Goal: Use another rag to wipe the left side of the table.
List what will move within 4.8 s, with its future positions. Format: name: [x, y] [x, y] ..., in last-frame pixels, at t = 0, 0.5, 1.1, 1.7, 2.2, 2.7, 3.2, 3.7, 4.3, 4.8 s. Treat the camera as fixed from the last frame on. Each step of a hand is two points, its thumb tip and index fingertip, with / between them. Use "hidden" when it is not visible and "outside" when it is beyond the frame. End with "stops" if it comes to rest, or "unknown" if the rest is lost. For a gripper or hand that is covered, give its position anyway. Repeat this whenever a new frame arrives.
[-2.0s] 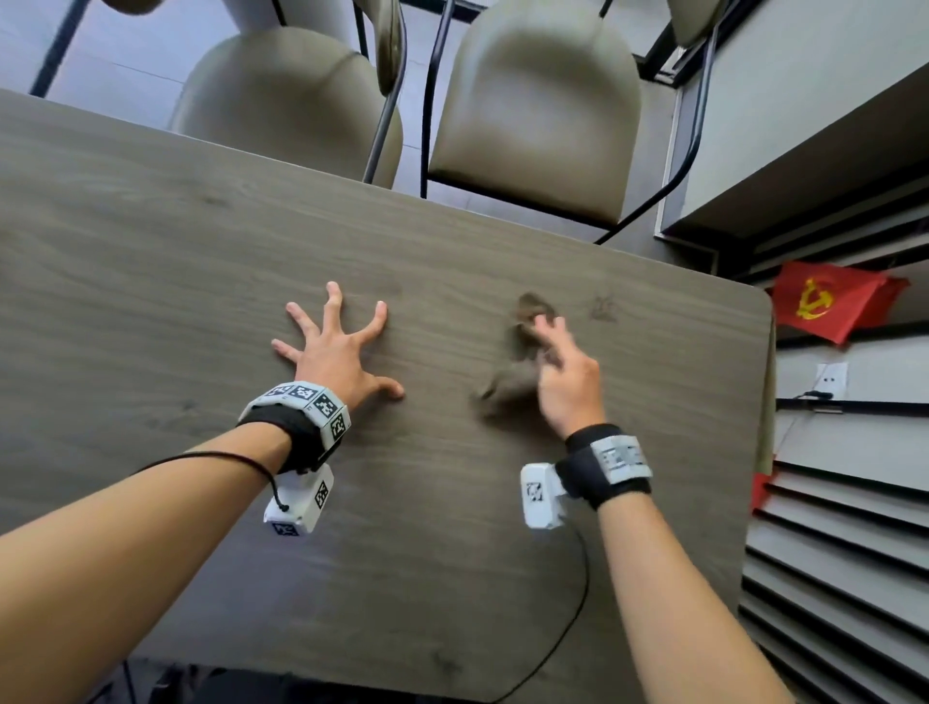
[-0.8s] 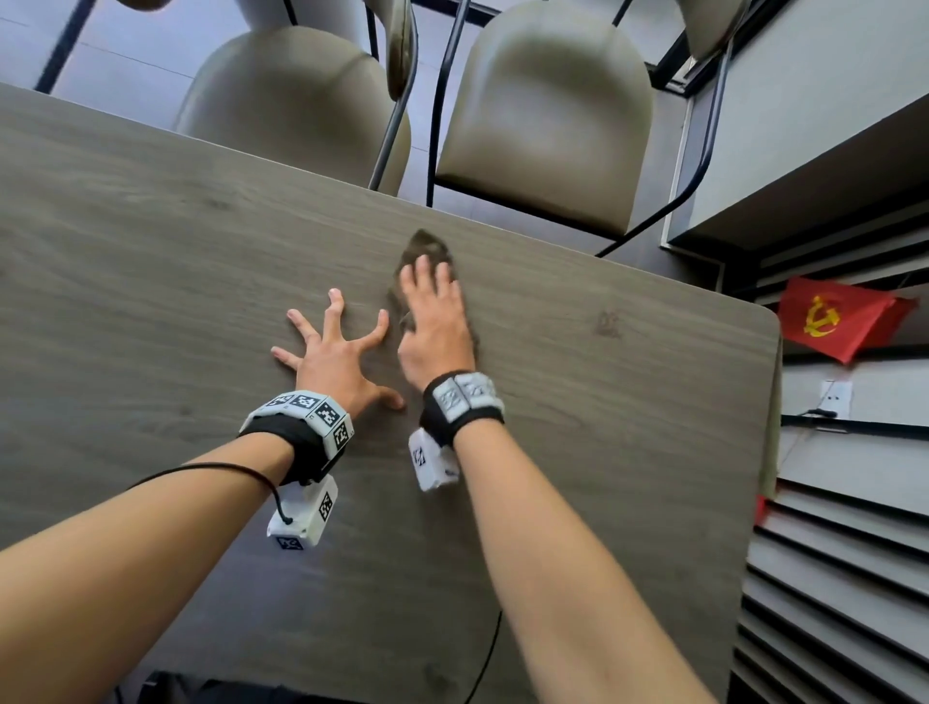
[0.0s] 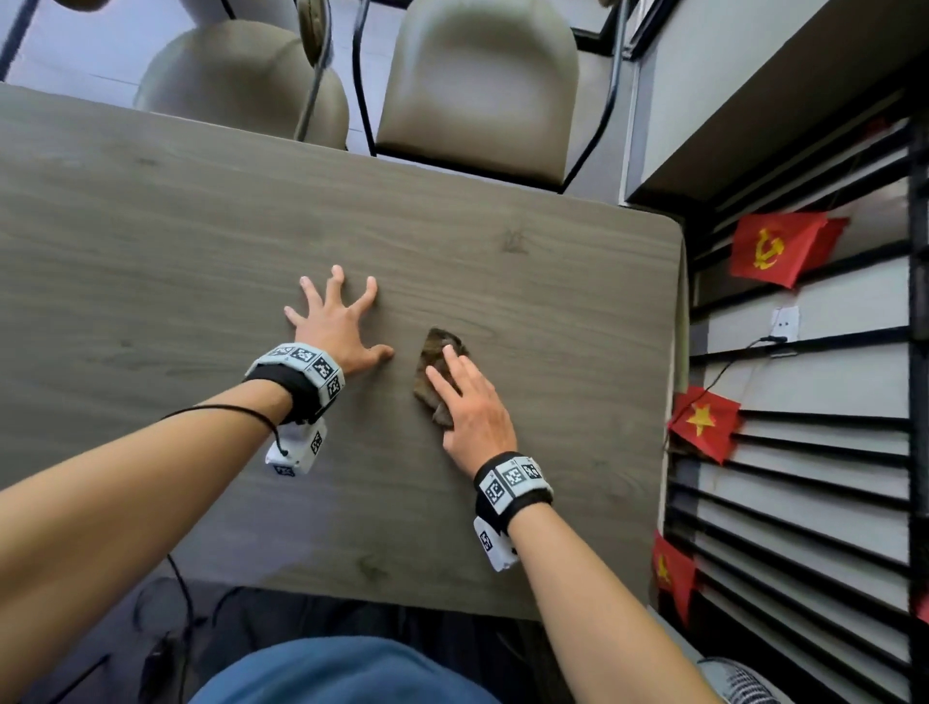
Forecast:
brown rag: [438, 370] [546, 323] [534, 253] [500, 228] [625, 241] [470, 251] [661, 278] [463, 280] [637, 292] [521, 304]
left hand: [395, 358]/[375, 284] [480, 355]/[462, 262] [476, 354]/[459, 261] [475, 354]/[462, 266] [478, 354]/[462, 261] [468, 347]/[455, 286] [478, 353]/[462, 259] [456, 326]/[457, 269] [481, 356]/[465, 262] [477, 353]/[466, 265]
right hand: [455, 431]/[432, 367] [563, 357]/[563, 294] [538, 299]/[535, 241] [518, 273]/[505, 216] [613, 275]/[629, 228] [484, 297]/[478, 241] [639, 308]/[662, 271] [473, 339]/[462, 282] [633, 334]/[633, 294] [537, 361]/[521, 308]

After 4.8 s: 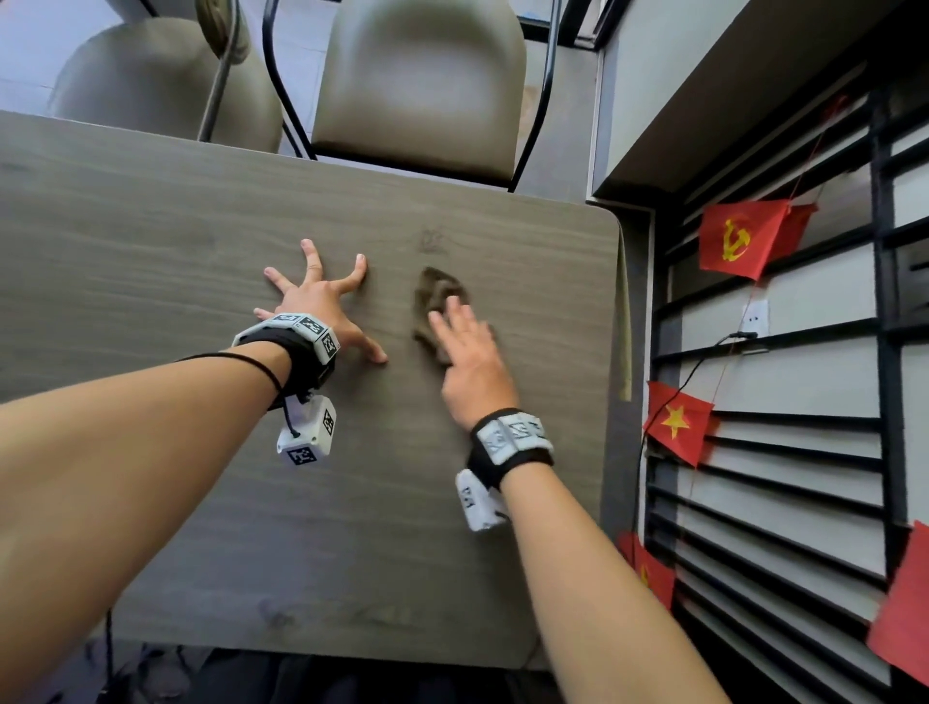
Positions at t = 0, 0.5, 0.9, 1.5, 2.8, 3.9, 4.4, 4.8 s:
brown rag: [438, 308] [490, 294] [472, 317] [387, 342] [580, 366] [570, 406] [371, 438] [516, 388]
left hand: [388, 364]/[376, 267] [387, 366]/[375, 264] [388, 364]/[374, 263] [374, 357]/[355, 281] [377, 361]/[354, 290] [364, 458]/[345, 350] [335, 474]/[346, 353] [344, 498]/[348, 358]
right hand: [459, 370]/[439, 312] [491, 360]/[484, 304] [488, 384]/[468, 326] [398, 408]/[382, 344] [576, 428]/[570, 370] [573, 466]/[557, 407] [356, 504]/[345, 443] [509, 441]/[499, 388]

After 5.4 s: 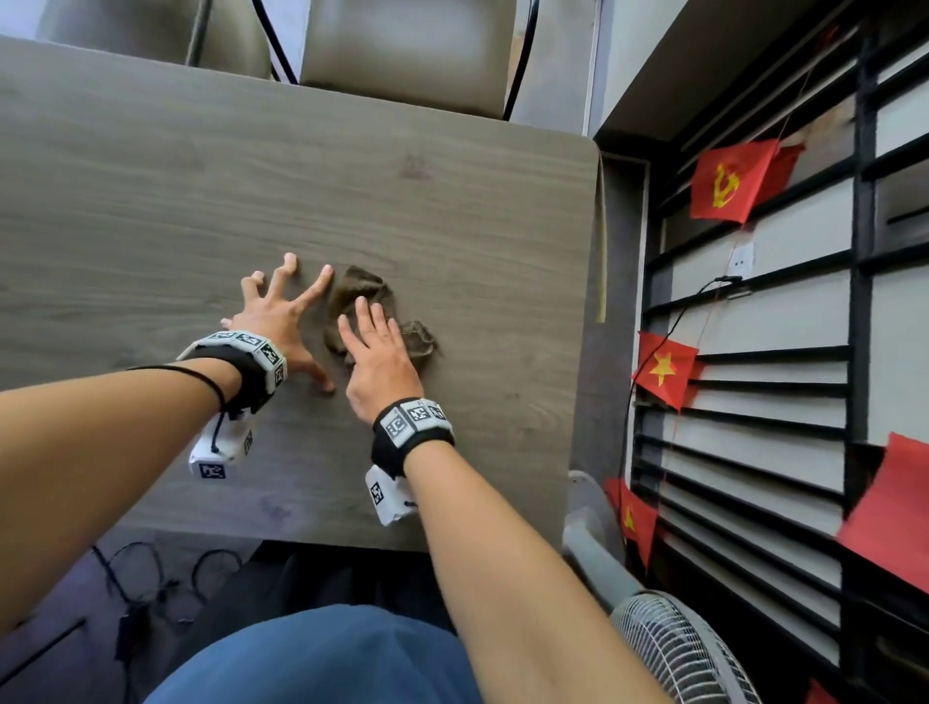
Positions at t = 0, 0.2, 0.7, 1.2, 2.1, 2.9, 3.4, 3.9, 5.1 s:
brown rag: [369, 309] [411, 260] [505, 317] [448, 238] [439, 359] [374, 371] [502, 391] [436, 410] [538, 435]
left hand: [336, 400]/[336, 274] [338, 402]/[337, 274] [338, 402]/[338, 274] [337, 401]/[335, 275] [337, 400]/[334, 274] [333, 396]/[330, 285] [332, 465]/[307, 364] [321, 499]/[306, 370] [318, 501]/[306, 368]
right hand: [356, 372]/[342, 319] [405, 308]/[388, 261] [500, 375]/[489, 326] [445, 292]/[430, 250] [447, 417]/[425, 364] [372, 440]/[351, 381] [495, 440]/[487, 391] [435, 470]/[415, 416] [512, 469]/[516, 436]

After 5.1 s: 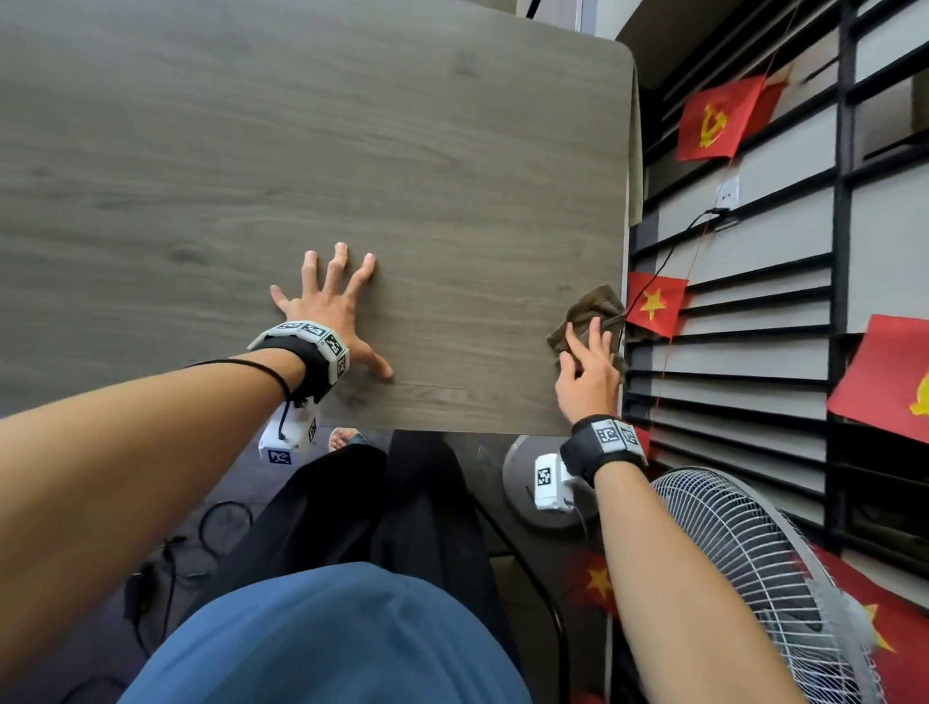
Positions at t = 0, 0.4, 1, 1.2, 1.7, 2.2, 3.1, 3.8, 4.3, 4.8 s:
brown rag: [589, 322] [407, 298] [426, 252] [477, 222] [601, 258] [390, 313] [562, 316] [580, 349] [355, 372] [594, 375]
left hand: [395, 383]/[373, 258] [382, 357]/[373, 260] [400, 380]/[374, 257] [402, 381]/[376, 257] [404, 382]/[378, 257] [382, 347]/[374, 257] [395, 379]/[375, 265] [368, 385]/[363, 324] [322, 386]/[344, 334] [380, 400]/[355, 337]
right hand: [566, 356]/[567, 327] [391, 346]/[377, 316] [415, 297]/[401, 266] [462, 259]/[453, 227] [592, 292]/[587, 263] [386, 368]/[364, 335] [563, 345]/[546, 326] [592, 389]/[570, 362] [351, 437]/[325, 392] [594, 422]/[583, 391]

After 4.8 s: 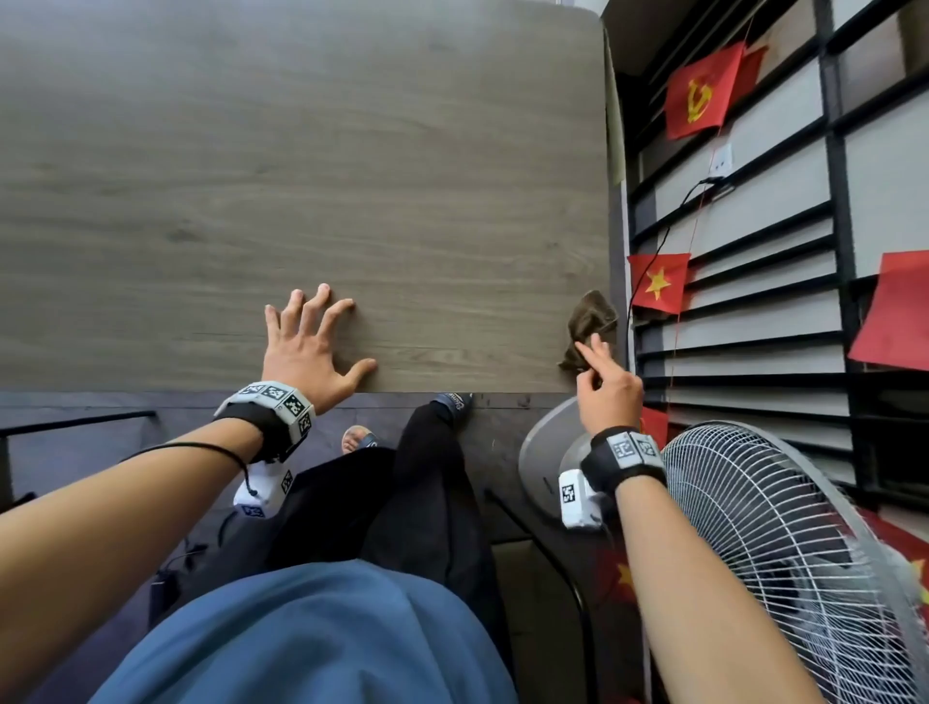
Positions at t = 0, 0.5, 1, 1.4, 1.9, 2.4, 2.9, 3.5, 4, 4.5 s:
brown rag: [588, 328] [378, 332] [595, 331] [396, 309] [608, 324] [390, 310] [197, 338] [28, 225] outside outside
left hand: [374, 363]/[347, 305] [361, 365]/[347, 303] [371, 363]/[347, 306] [365, 361]/[345, 304] [373, 313]/[351, 283] [289, 375]/[263, 324] [180, 374]/[161, 332] [28, 314]/[22, 297] outside outside
right hand: [593, 375]/[579, 345] [394, 381]/[372, 348] [601, 366]/[593, 333] [404, 358]/[375, 321] [623, 352]/[602, 323] [408, 338]/[386, 307] [221, 333]/[191, 318] [31, 218]/[10, 194] outside outside

